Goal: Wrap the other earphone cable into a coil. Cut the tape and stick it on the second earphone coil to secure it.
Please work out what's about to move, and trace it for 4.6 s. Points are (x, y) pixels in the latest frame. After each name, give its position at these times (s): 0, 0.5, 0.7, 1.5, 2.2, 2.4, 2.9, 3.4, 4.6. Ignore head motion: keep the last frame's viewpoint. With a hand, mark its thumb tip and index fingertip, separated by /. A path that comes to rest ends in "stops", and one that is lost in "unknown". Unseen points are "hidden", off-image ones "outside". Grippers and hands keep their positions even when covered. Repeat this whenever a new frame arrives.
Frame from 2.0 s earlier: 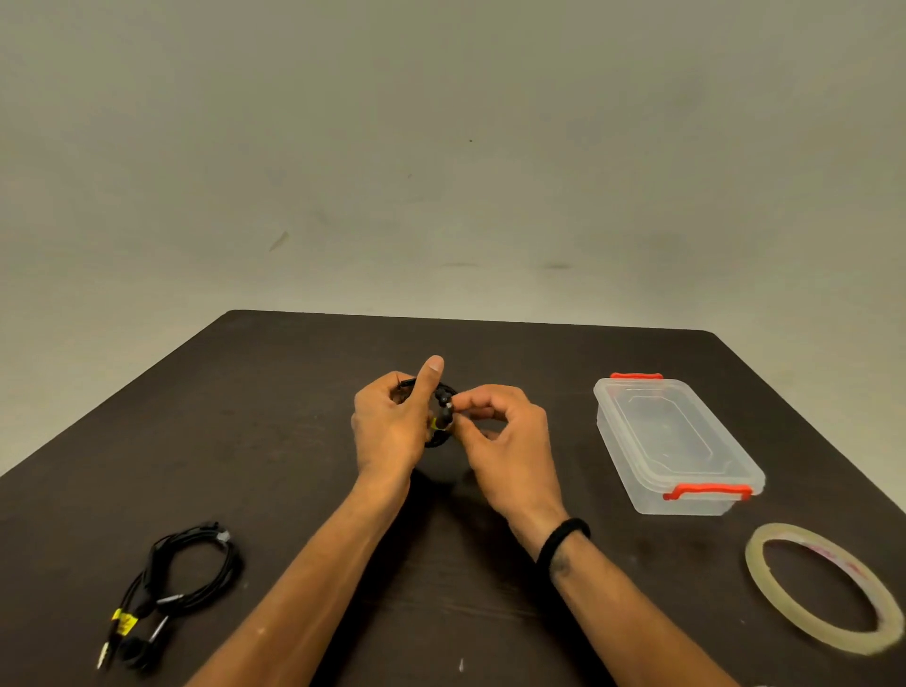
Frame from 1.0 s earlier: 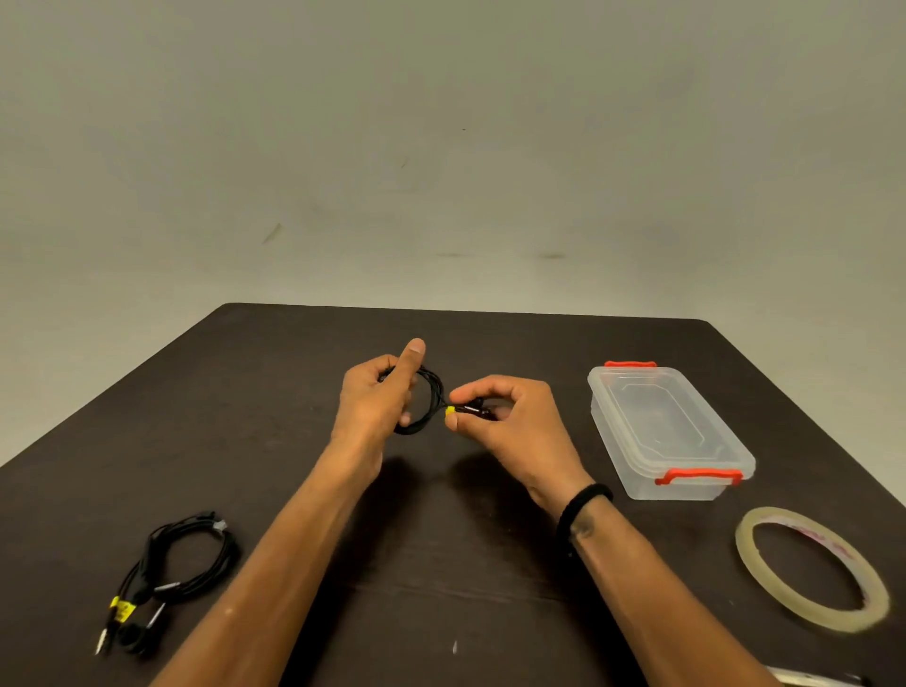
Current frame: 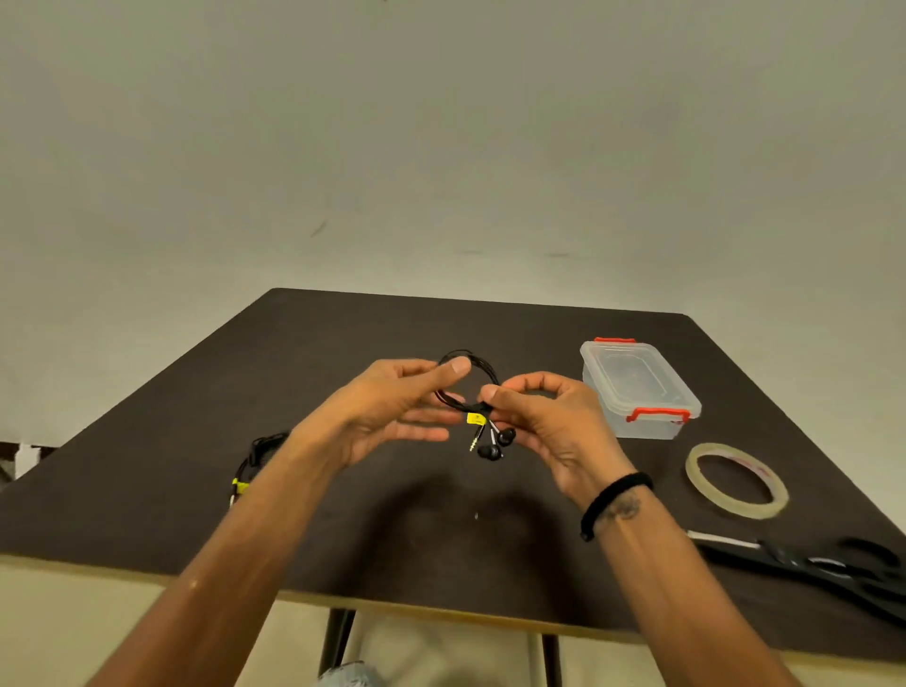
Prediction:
black earphones with yellow tag: (471, 398) (472, 469) (475, 475) stops
black scissors: (807, 569) (807, 569) (807, 569) (817, 575) (806, 565) (797, 569) (797, 569) (797, 569) (840, 494)
left hand: (467, 366)/(462, 376) (460, 439)/(447, 430) (456, 441)/(446, 436) (669, 484)/(658, 459) (733, 493)/(696, 480) (725, 491)/(703, 484) (698, 480)/(689, 486) (657, 483)/(651, 485) (659, 477)/(652, 475)
right hand: (485, 396)/(501, 392) (486, 469)/(501, 465) (498, 468)/(506, 467) (899, 565)/(875, 545) (880, 560)/(826, 543) (786, 518)/(769, 487) (756, 499)/(738, 473) (823, 513)/(782, 496) (887, 535)/outside

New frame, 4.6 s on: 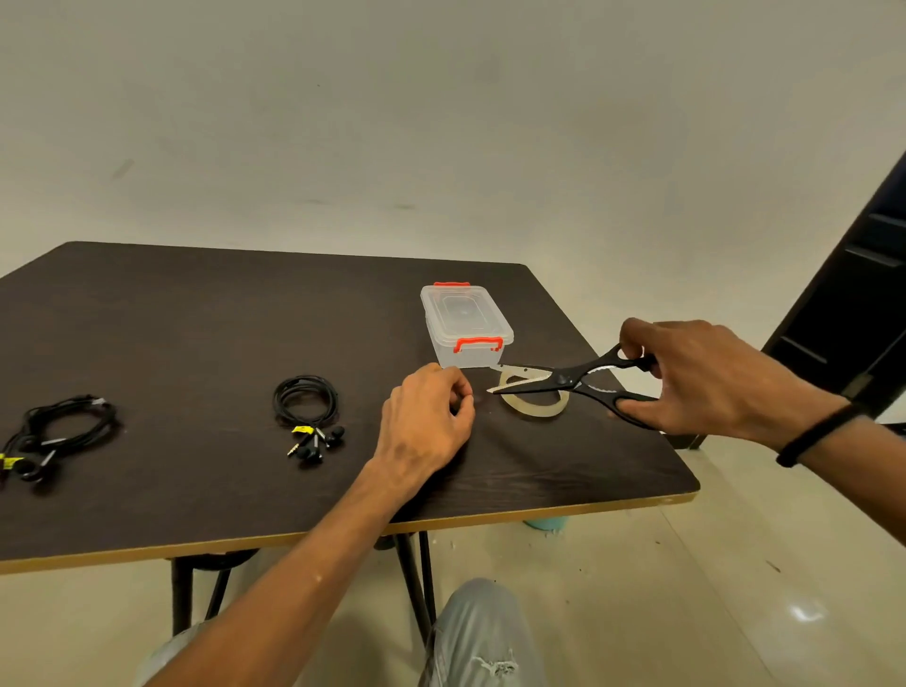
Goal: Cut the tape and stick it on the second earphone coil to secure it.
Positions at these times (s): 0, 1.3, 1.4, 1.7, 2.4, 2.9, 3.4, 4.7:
black scissors: (580, 380) (575, 402) (575, 406) (573, 431) hidden hidden (568, 439) (568, 439)
small piece of clear tape: hidden hidden (470, 396) (460, 387) (447, 381) (386, 387) (347, 356) (317, 379)
left hand: (474, 394)/(469, 393) (472, 392)/(467, 389) (463, 387)/(459, 386) (455, 377)/(452, 367) (438, 388)/(449, 368) (379, 396)/(378, 369) (294, 374)/(275, 378) (284, 384)/(278, 377)
right hand: (613, 407)/(633, 363) (599, 408)/(622, 384) (600, 412)/(625, 390) (598, 452)/(626, 438) (473, 388)/(462, 389) (400, 390)/(402, 364) (354, 352)/(369, 339) (321, 378)/(326, 364)

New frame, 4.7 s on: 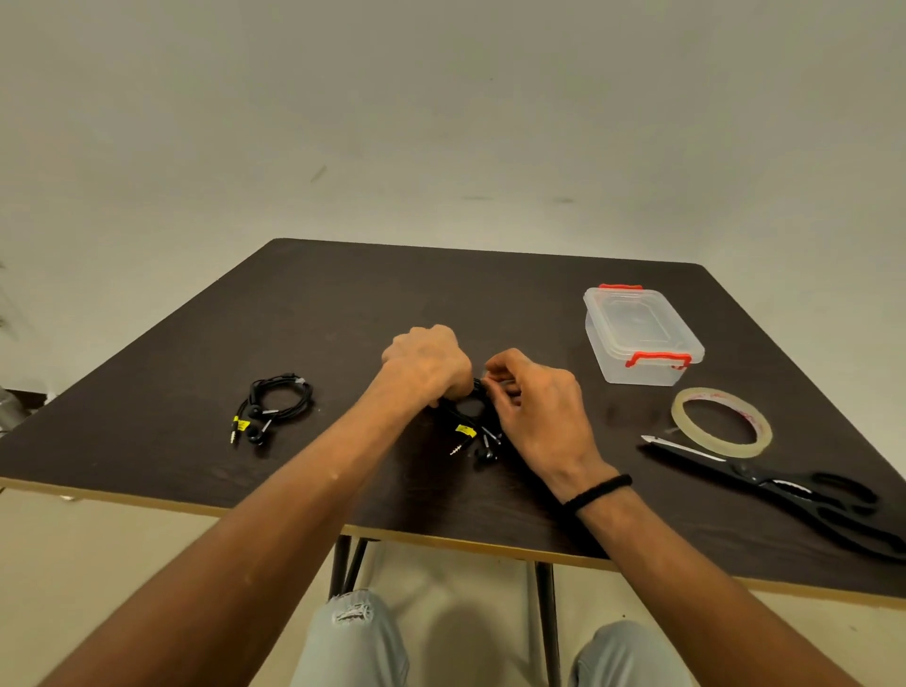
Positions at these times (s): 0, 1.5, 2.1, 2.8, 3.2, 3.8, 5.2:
black earphones with yellow tag: (474, 418) (473, 407) (478, 413) (495, 407) (507, 407) (531, 404) (552, 415)
small piece of clear tape: (483, 381) (486, 364) (504, 361) (529, 362) (532, 359) (543, 351) (549, 359)
left hand: (449, 381)/(444, 374) (476, 367)/(484, 367) (492, 354)/(503, 355) (517, 349)/(535, 345) (515, 348)/(533, 338) (530, 342)/(535, 346) (550, 374)/(550, 372)
right hand: (487, 380)/(491, 367) (487, 371)/(495, 354) (521, 372)/(536, 350) (530, 375)/(560, 353) (540, 372)/(552, 358) (556, 362)/(570, 351) (561, 380)/(556, 354)

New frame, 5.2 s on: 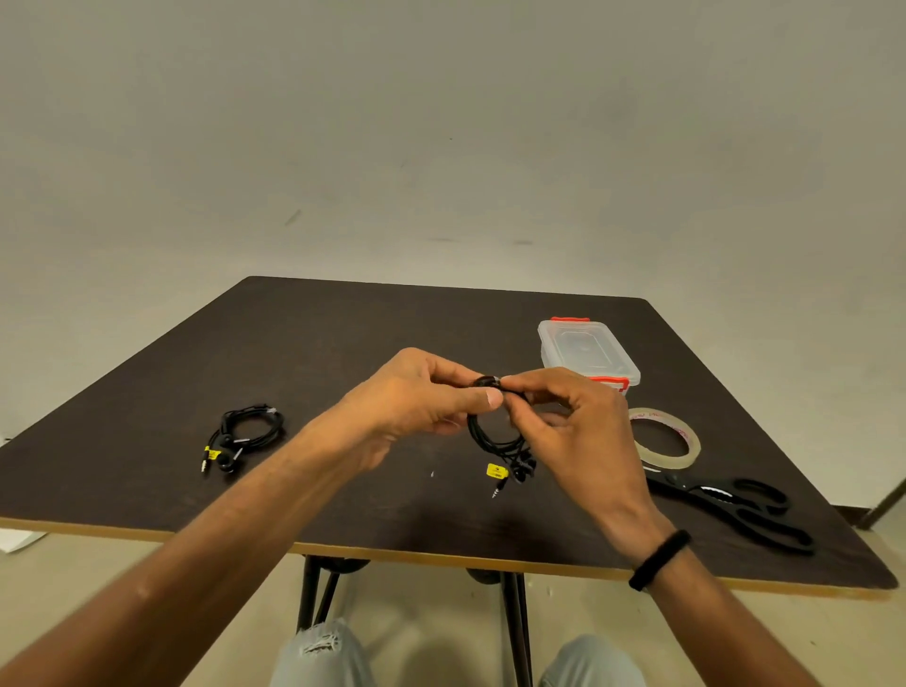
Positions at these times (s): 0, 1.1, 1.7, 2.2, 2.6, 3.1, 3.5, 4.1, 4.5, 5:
black earphones with yellow tag: (500, 432) (497, 438) (496, 446) (502, 451) (500, 454) (512, 459) (502, 462) (509, 449) (526, 453) (513, 461)
small piece of clear tape: (497, 382) (502, 387) (490, 398) (503, 405) (507, 402) hidden hidden hidden hidden hidden
left hand: (497, 395)/(498, 394) (488, 402)/(496, 382) (481, 406)/(494, 395) (496, 408)/(506, 398) (500, 401)/(512, 390) (499, 401)/(513, 404) (508, 414)/(519, 405) (489, 393)/(500, 392) (512, 419)/(500, 411) (496, 397)/(491, 412)
right hand: (509, 401)/(503, 379) (506, 400)/(511, 383) (518, 411)/(498, 394) (524, 423)/(510, 413) (514, 415)/(518, 393) (506, 417)/(500, 403) (500, 413)/(521, 412) (510, 442)/(514, 406) (525, 422)/(532, 421) (528, 408)/(537, 399)

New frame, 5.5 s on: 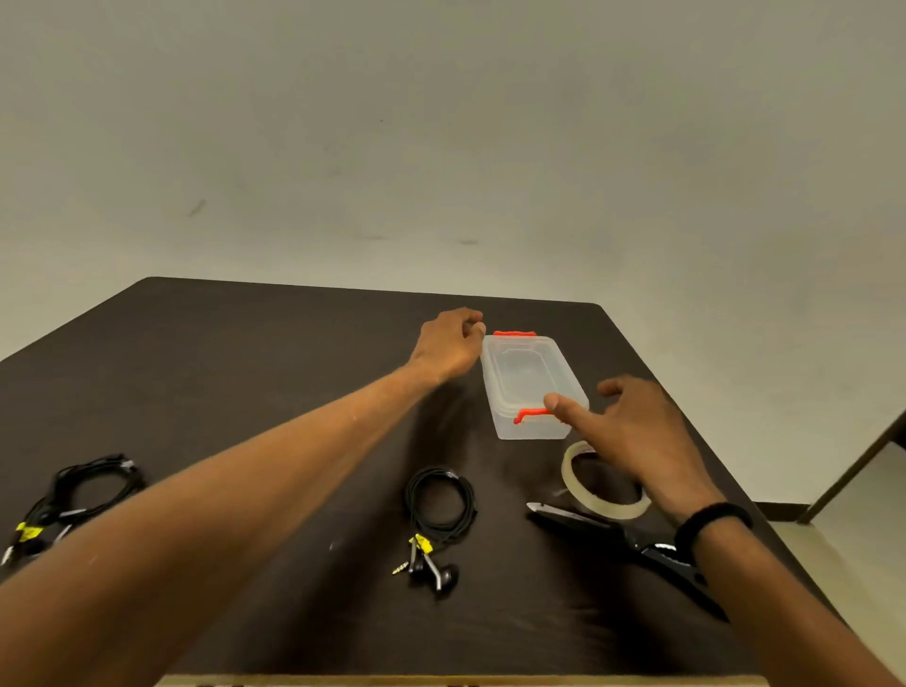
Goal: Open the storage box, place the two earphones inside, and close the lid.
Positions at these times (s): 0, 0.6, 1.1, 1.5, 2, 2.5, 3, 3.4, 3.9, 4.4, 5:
clear plastic box with red latches: (532, 395) (413, 377) (286, 459) (299, 465) (310, 458) stops
clear plastic lid: (532, 374) (418, 353) (289, 430) (298, 437) (309, 430) (293, 421) (372, 319) (471, 371) (475, 403) (466, 402) (466, 402)
left hand: (483, 326)/(479, 315) (361, 308)/(354, 342) (209, 403)/(211, 426) (220, 414)/(221, 435) (198, 426)/(210, 433) (216, 388)/(197, 440) (273, 255)/(291, 311) (419, 356)/(409, 348) (433, 384)/(424, 371) (393, 520)/(388, 528) (393, 503)/(391, 506)
right hand: (545, 396)/(598, 384) (487, 348)/(507, 351) (393, 423)/(390, 418) (395, 426)/(386, 422) (409, 427)/(402, 420) (377, 399)/(397, 427) (481, 268)/(471, 318) (532, 376)/(530, 377) (532, 403)/(535, 407) (448, 480)/(467, 486) (467, 463)/(453, 452)

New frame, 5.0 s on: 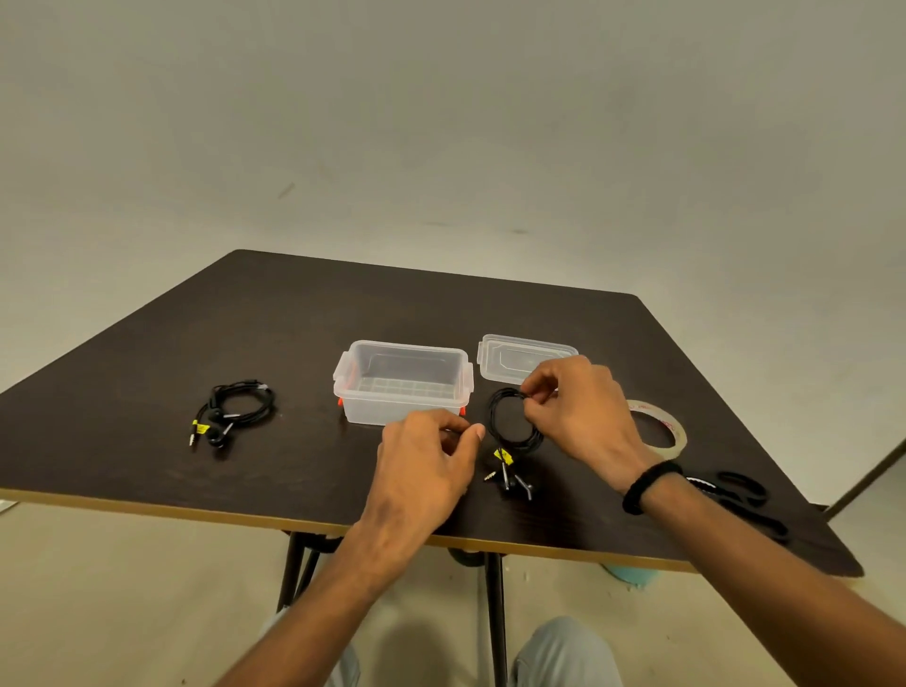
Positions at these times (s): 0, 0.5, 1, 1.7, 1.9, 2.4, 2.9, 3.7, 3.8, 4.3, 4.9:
black earphones with yellow tag: (514, 436) (508, 338) (410, 287) (386, 375) (373, 380) (388, 394) stops
black earphones with yellow tag: (234, 412) (234, 412) (234, 412) (234, 412) (234, 412) (234, 412) (228, 409) (369, 252) (403, 246) (436, 331) (429, 381)
left hand: (482, 421)/(476, 426) (486, 309)/(475, 303) (380, 257)/(376, 262) (354, 360)/(347, 362) (342, 357)/(340, 356) (216, 368)/(205, 383) (212, 385)/(200, 400) (312, 239)/(321, 249) (339, 244)/(345, 254) (407, 312)/(408, 318) (402, 368)/(397, 367)
right hand: (534, 401)/(522, 393) (527, 293)/(522, 287) (425, 243)/(418, 228) (371, 344)/(364, 344) (363, 360)/(355, 363) (375, 342)/(362, 346) (263, 380)/(257, 366) (398, 222)/(394, 215) (430, 216)/(425, 207) (457, 307)/(453, 299) (447, 358)/(445, 357)

